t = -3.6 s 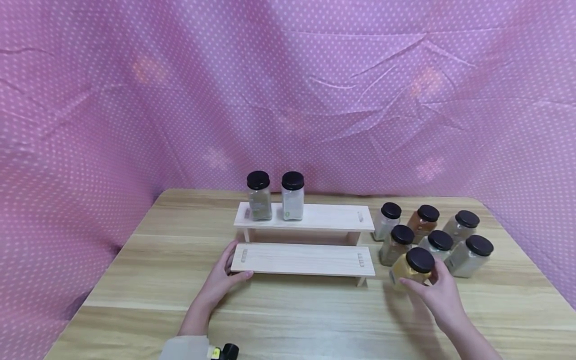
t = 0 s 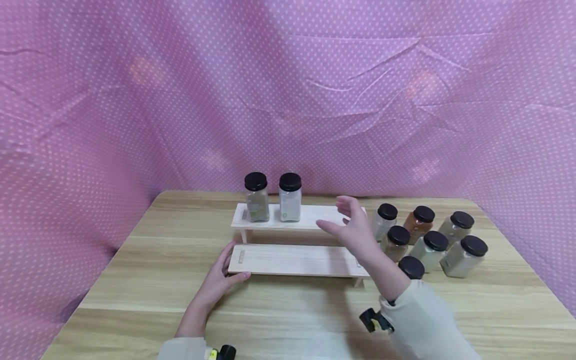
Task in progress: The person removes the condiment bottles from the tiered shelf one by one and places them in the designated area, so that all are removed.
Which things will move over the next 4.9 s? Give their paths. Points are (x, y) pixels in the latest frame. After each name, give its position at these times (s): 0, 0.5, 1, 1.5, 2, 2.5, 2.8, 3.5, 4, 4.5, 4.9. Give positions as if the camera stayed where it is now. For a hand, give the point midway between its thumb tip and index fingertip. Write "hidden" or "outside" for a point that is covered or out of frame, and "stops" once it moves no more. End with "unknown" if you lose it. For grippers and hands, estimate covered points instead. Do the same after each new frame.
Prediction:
black-lidded jar of white powder: (290, 198) (290, 198) (290, 198) (290, 197) (293, 199) (308, 201) (321, 203) (360, 213) (405, 218) (447, 227) (463, 240)
right hand: (324, 210) (296, 205) (286, 198) (284, 195) (286, 197) (301, 197) (315, 202) (351, 211) (396, 216) (436, 224) (454, 235)

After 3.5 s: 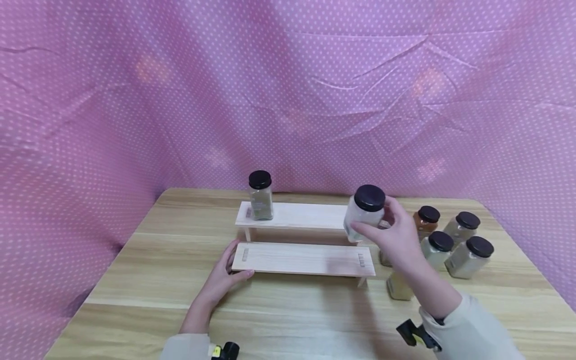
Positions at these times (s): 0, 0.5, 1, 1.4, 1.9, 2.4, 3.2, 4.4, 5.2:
black-lidded jar of white powder: (364, 213) (410, 218) (452, 227) (469, 241) (468, 262) (459, 273) (449, 283) stops
right hand: (356, 210) (401, 216) (442, 225) (460, 236) (462, 258) (453, 272) (442, 279) (440, 281) (452, 264)

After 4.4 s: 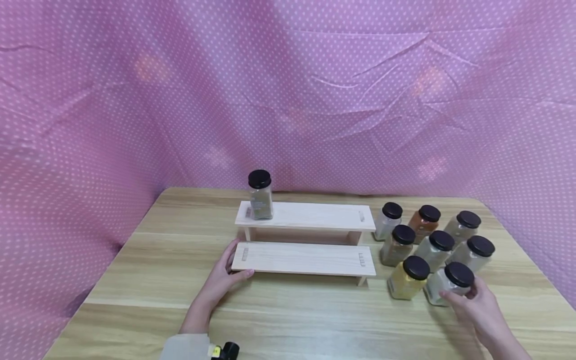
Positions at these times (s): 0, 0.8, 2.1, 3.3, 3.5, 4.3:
right hand: (440, 281) (452, 263) (398, 205) (302, 197) (292, 197) (263, 197)

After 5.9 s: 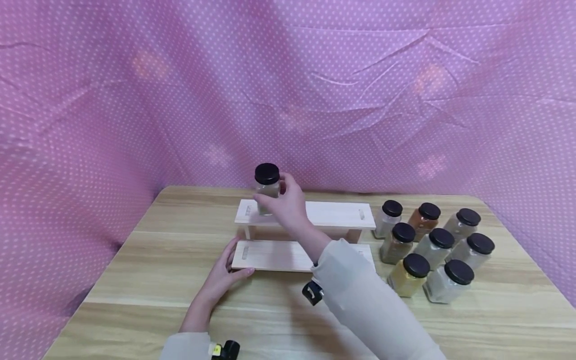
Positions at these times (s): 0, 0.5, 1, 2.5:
black-lidded jar of grey-green spice: (267, 188) (291, 184) (318, 190) (436, 224)
right hand: (260, 186) (282, 182) (309, 189) (424, 221)

